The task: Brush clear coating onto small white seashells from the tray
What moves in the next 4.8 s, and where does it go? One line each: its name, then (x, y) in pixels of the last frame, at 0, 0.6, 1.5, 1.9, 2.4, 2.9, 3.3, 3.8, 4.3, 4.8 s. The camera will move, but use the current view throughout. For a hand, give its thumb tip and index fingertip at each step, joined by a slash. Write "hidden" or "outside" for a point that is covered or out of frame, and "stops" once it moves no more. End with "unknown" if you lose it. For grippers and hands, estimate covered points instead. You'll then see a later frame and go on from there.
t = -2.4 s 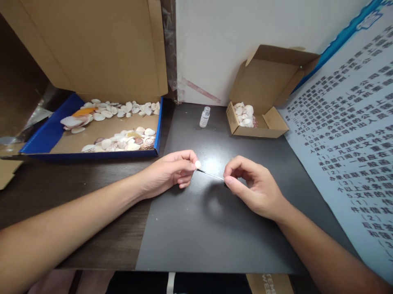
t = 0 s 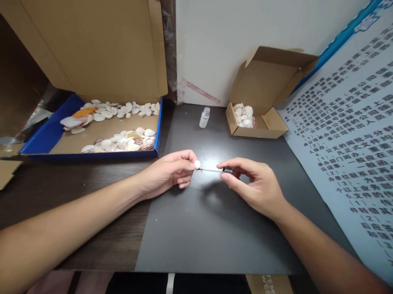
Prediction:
right hand: (220, 174)/(217, 171) (219, 181)/(219, 180) (218, 179)/(221, 179) (217, 181)/(220, 181) (220, 176)/(223, 175) stops

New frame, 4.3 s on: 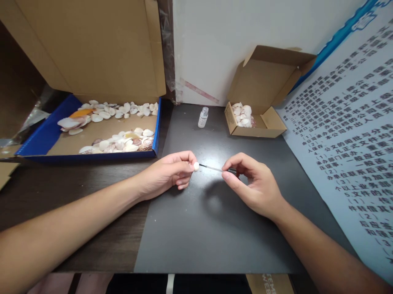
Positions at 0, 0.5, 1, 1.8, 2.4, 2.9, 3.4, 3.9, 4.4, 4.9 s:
small white seashell: (196, 166) (196, 166) (196, 167) (197, 168) (197, 168) (197, 169) (197, 166) (196, 163) (195, 160) (192, 149)
thin brush with black cap handle: (219, 170) (218, 169) (219, 171) (219, 169) (220, 168) (219, 169) (218, 171) (218, 170) (217, 165) (214, 154)
left hand: (198, 168)/(193, 170) (198, 168)/(194, 170) (198, 168)/(193, 170) (200, 170)/(194, 171) (200, 171)/(194, 172) (200, 172)/(195, 173) (198, 170)/(194, 169) (197, 167)/(194, 167) (199, 165)/(195, 165) (196, 152)/(190, 152)
right hand: (221, 174)/(224, 175) (221, 174)/(224, 175) (222, 175)/(225, 176) (223, 173)/(226, 176) (223, 173)/(226, 175) (221, 174)/(224, 176) (221, 171)/(222, 173) (221, 166)/(217, 173) (220, 163)/(214, 171) (212, 153)/(215, 160)

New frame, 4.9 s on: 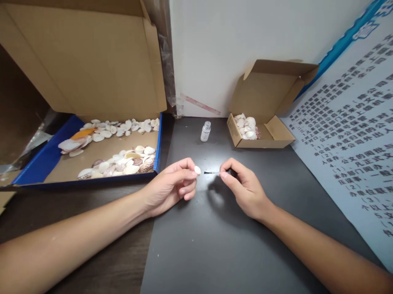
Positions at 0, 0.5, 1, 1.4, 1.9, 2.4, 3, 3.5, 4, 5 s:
small white seashell: (197, 170) (200, 172) (201, 173) (202, 176) (203, 178) (201, 180) (201, 179) (200, 181) (203, 182) (203, 178)
thin brush with black cap handle: (220, 173) (220, 176) (223, 178) (222, 181) (222, 174) (220, 182) (222, 182) (222, 184) (224, 182) (224, 185)
left hand: (201, 173)/(195, 173) (205, 175)/(196, 177) (207, 177)/(198, 179) (208, 180)/(199, 180) (208, 181)/(198, 181) (207, 183)/(197, 183) (206, 183)/(198, 183) (203, 184)/(198, 184) (207, 185)/(199, 186) (207, 182)/(200, 182)
right hand: (219, 172)/(222, 179) (218, 176)/(221, 183) (220, 177)/(224, 185) (220, 180)/(223, 186) (220, 176)/(223, 182) (220, 183)/(222, 189) (221, 182)/(221, 189) (219, 185)/(222, 191) (223, 185)/(227, 192) (222, 187)/(224, 193)

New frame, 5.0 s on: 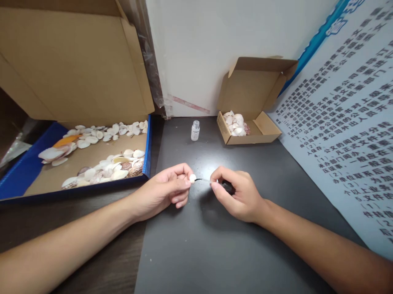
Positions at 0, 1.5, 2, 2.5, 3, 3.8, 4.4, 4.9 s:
left hand: (196, 182)/(190, 182) (196, 182)/(191, 182) (196, 183)/(192, 183) (195, 179)/(190, 180) (195, 179)/(191, 181) (196, 179)/(191, 183) (196, 180)/(191, 183) (185, 182)/(184, 185)
right hand: (211, 186)/(214, 191) (209, 184)/(211, 189) (212, 181)/(213, 188) (210, 186)/(212, 192) (210, 185)/(211, 192) (210, 179)/(211, 186) (210, 184)/(211, 192) (207, 191)/(204, 195)

